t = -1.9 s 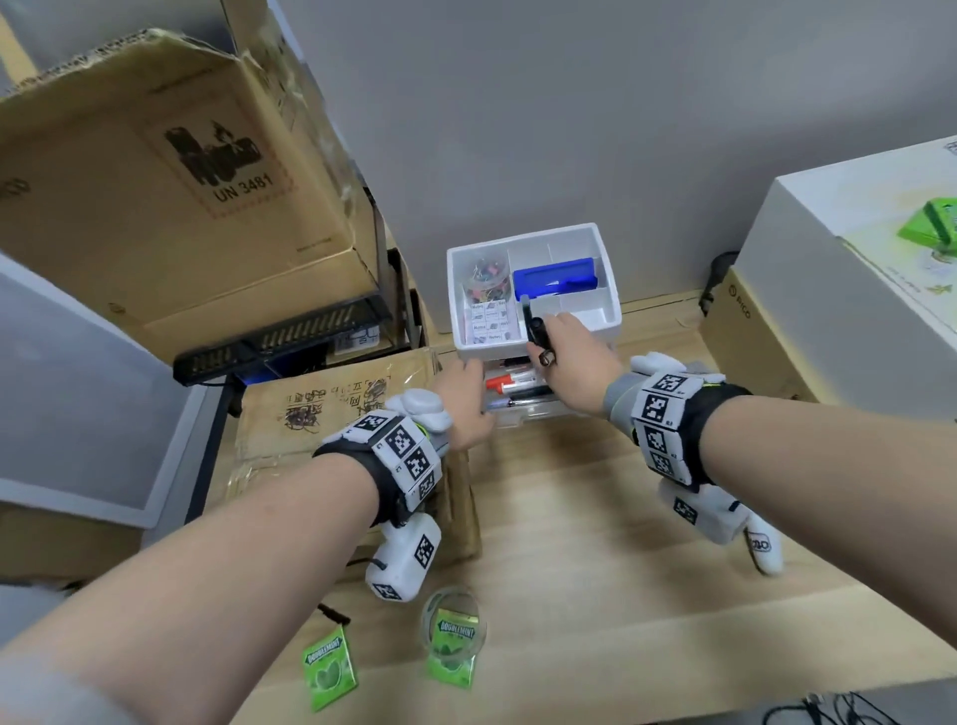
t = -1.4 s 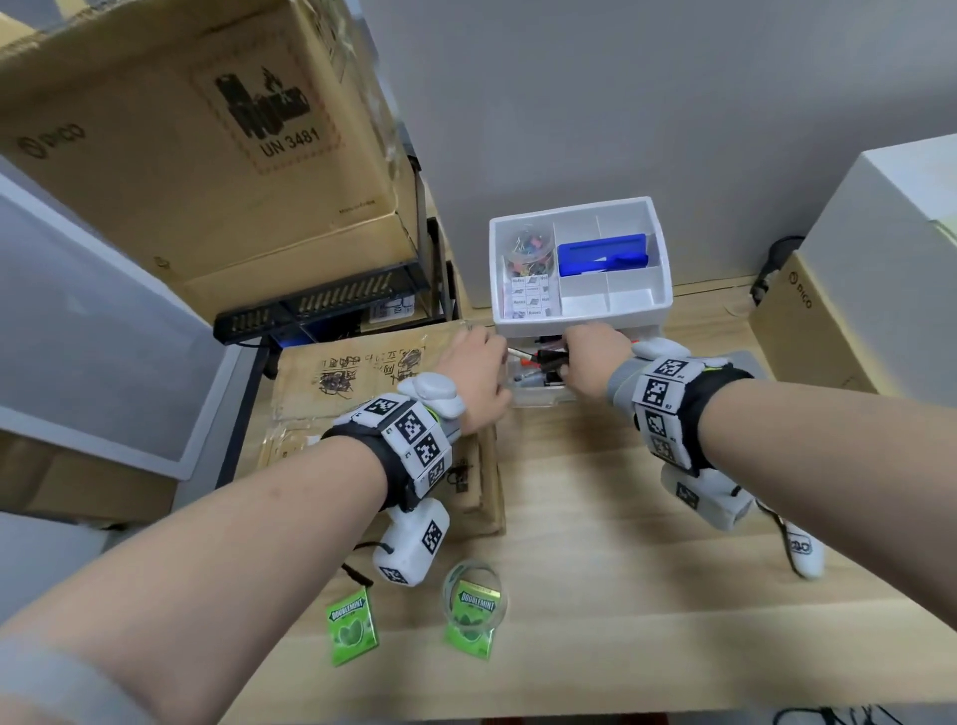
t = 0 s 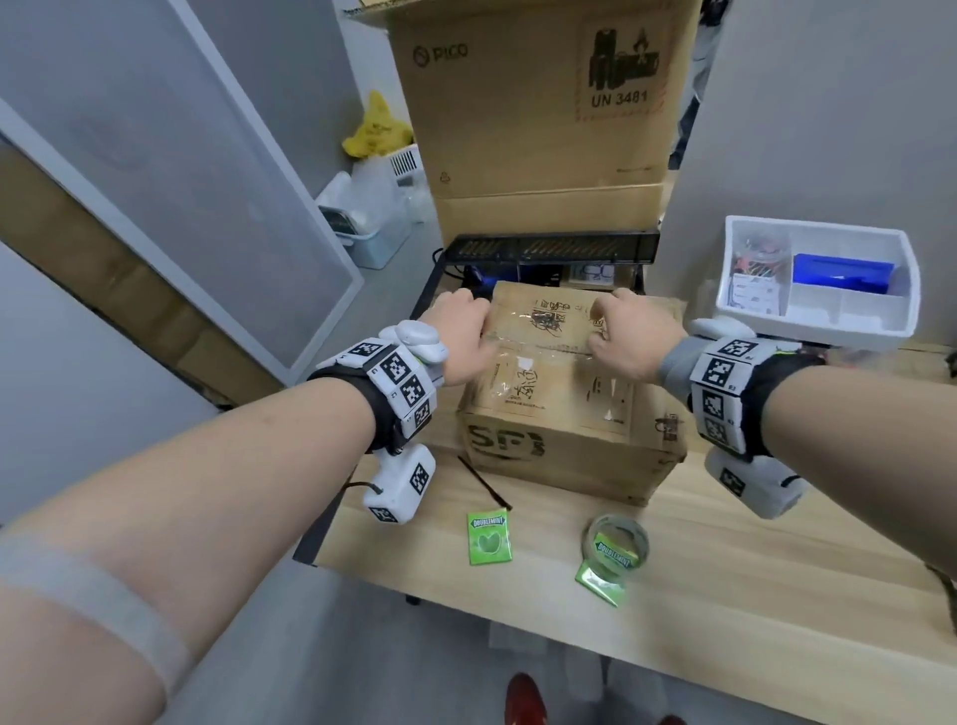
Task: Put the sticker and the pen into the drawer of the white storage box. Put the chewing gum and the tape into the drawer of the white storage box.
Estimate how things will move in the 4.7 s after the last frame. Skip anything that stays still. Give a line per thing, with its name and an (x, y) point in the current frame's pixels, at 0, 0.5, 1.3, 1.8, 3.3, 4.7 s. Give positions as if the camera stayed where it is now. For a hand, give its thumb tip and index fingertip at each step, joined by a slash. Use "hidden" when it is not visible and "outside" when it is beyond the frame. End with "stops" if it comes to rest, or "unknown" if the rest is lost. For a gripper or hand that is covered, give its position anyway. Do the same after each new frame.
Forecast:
clear plastic drawer: (826, 360) (789, 368) (807, 364) (767, 350) stops
taped brown cardboard box: (568, 386) (599, 377) (584, 372) stops
green chewing gum pack: (489, 537) (489, 537) (489, 537) (489, 537) (485, 539) (616, 588)
roll of clear tape: (616, 544) (616, 544) (616, 544) (616, 544) hidden (698, 561)
left hand: (489, 339)/(480, 332) (634, 330)/(635, 313) (741, 309)/(723, 303) (726, 319)/(721, 303) (448, 527)/(452, 513) (598, 595)/(641, 558)
right hand: (593, 328)/(596, 316) (749, 393)/(740, 361) (775, 394)/(781, 397) (771, 380)/(773, 355) (506, 569)/(507, 555) (707, 587)/(700, 535)

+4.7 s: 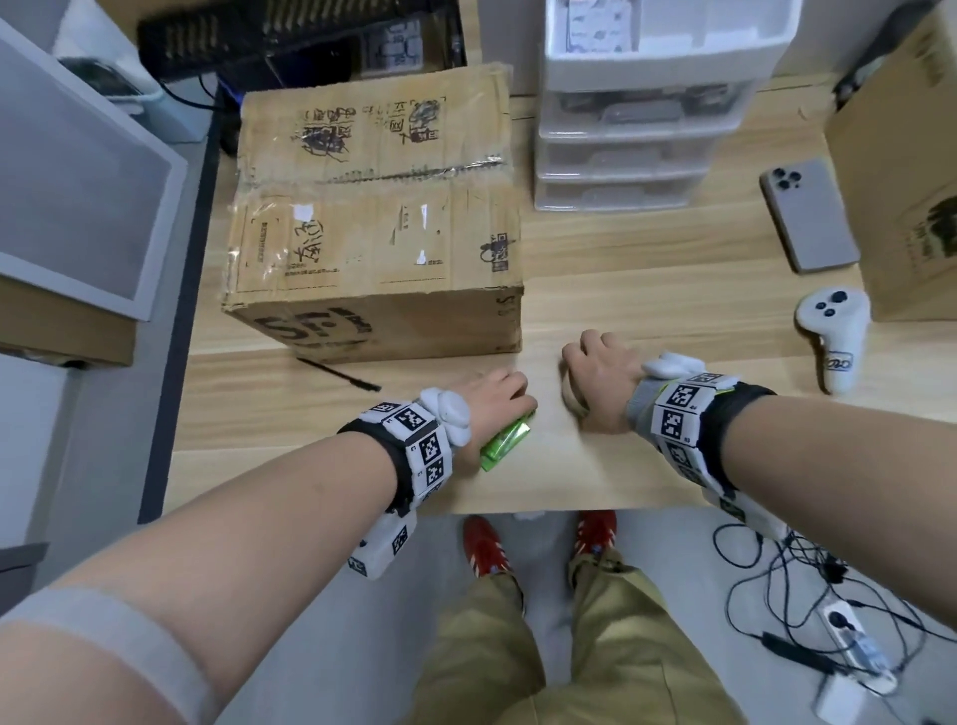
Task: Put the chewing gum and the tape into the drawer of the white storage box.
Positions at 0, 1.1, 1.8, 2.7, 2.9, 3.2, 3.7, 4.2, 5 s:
clear plastic drawer: (625, 158) (625, 158) (625, 158) (625, 158) (625, 158) (665, 152) (634, 177) (642, 174) (642, 174)
green chewing gum pack: (505, 441) (538, 437) (543, 434) (741, 162) (732, 122) (699, 103) (701, 170) (680, 101) (701, 94)
green chewing gum pack: hidden (526, 469) (539, 447) (752, 167) (750, 109) (717, 87) (724, 145) (718, 59) outside
roll of clear tape: (577, 393) (604, 384) (596, 391) (605, 384) stops
left hand: (474, 461)/(517, 409) (501, 469)/(527, 412) (522, 472)/(525, 404) (679, 173)/(634, 100) (595, 90)/(572, 17) (588, 73)/(564, 6) (581, 70)/(556, 16) (570, 90)/(562, 11) (582, 105)/(554, 27)
right hand: (586, 418)/(576, 366) (584, 336)/(581, 304) (578, 344)/(571, 316) (670, 203)/(664, 195) (669, 184)/(660, 176) (646, 174)/(632, 153) (638, 235)/(638, 219) (610, 172)/(626, 178) (654, 163)/(665, 174)

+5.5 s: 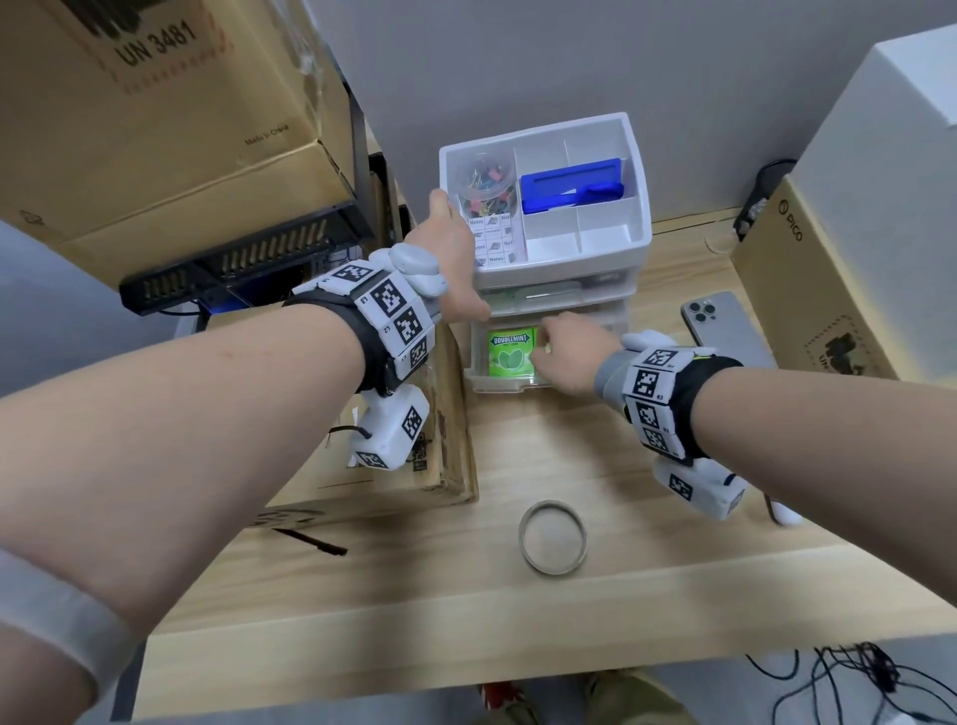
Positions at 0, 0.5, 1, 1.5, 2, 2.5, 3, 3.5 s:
clear plastic drawer: (544, 356) (549, 359) (552, 330) (553, 322) stops
clear plastic drawer: (531, 349) (531, 349) (531, 349) (531, 349) (551, 341) (552, 357) (551, 376) (548, 391)
left hand: (483, 313)/(451, 250) (479, 309)/(453, 254) (479, 311)/(453, 257) (482, 310)/(456, 252) (481, 306)/(454, 247) (487, 307)/(459, 253) (484, 310)/(455, 241) (359, 273)/(336, 227)
right hand: (539, 347)/(548, 341) (525, 418)/(541, 412) (541, 376)/(544, 348) (545, 373)/(549, 373) (545, 366)/(532, 338) (541, 357)/(548, 369) (559, 398)/(552, 399) (535, 486)/(546, 499)

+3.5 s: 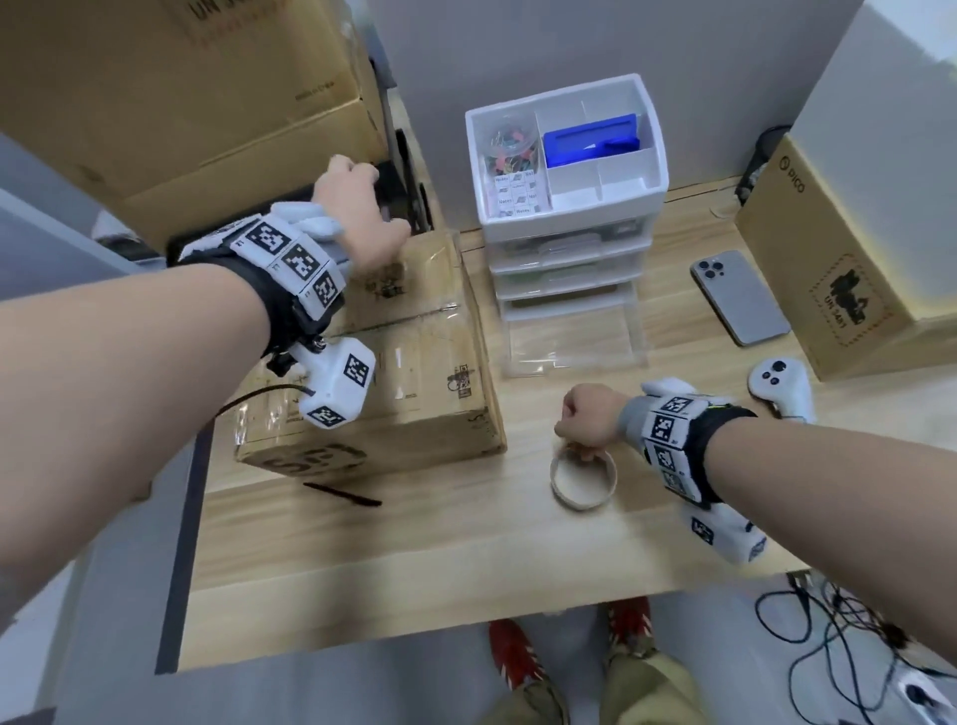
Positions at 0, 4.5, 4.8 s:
clear plastic drawer: (573, 336) (567, 303) (568, 290)
roll of clear tape: (583, 477) (589, 290) hidden
left hand: (398, 220)/(373, 181) (504, 221)/(494, 243) (490, 227)/(495, 232)
right hand: (564, 426)/(574, 438) (578, 350)/(581, 342) (572, 338)/(575, 322)

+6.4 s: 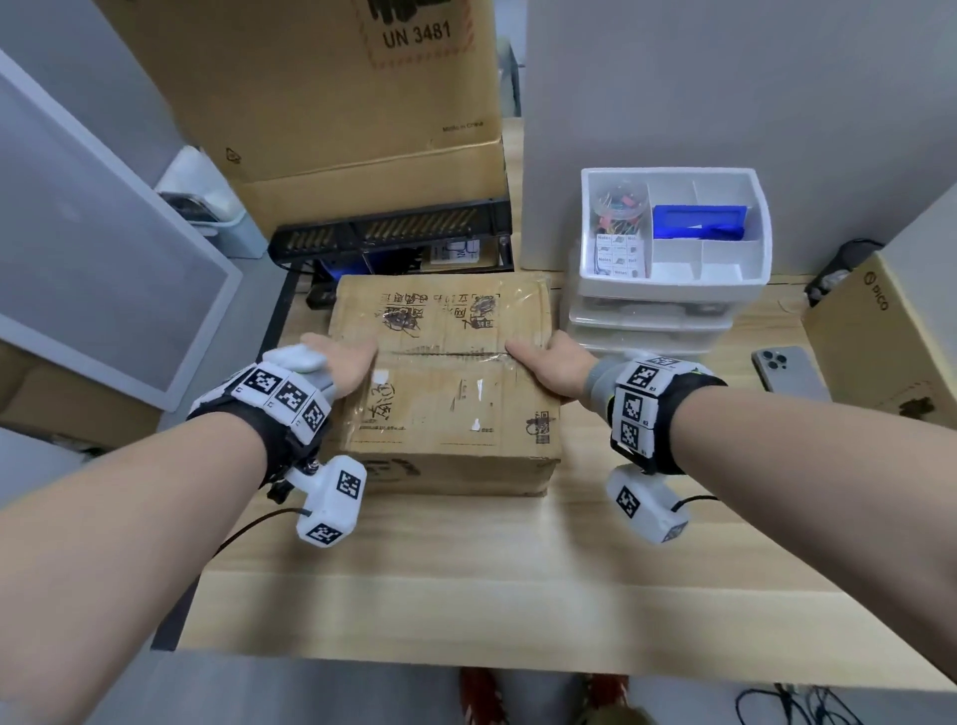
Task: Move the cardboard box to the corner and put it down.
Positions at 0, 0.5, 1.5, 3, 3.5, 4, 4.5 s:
taped brown cardboard box: (444, 377) (432, 403) (99, 616) hidden hidden outside outside
left hand: (377, 337)/(337, 362) (377, 365)/(377, 407) outside unknown
right hand: (508, 338)/(534, 352) (481, 348)/(513, 366) (124, 515)/(174, 508) unknown

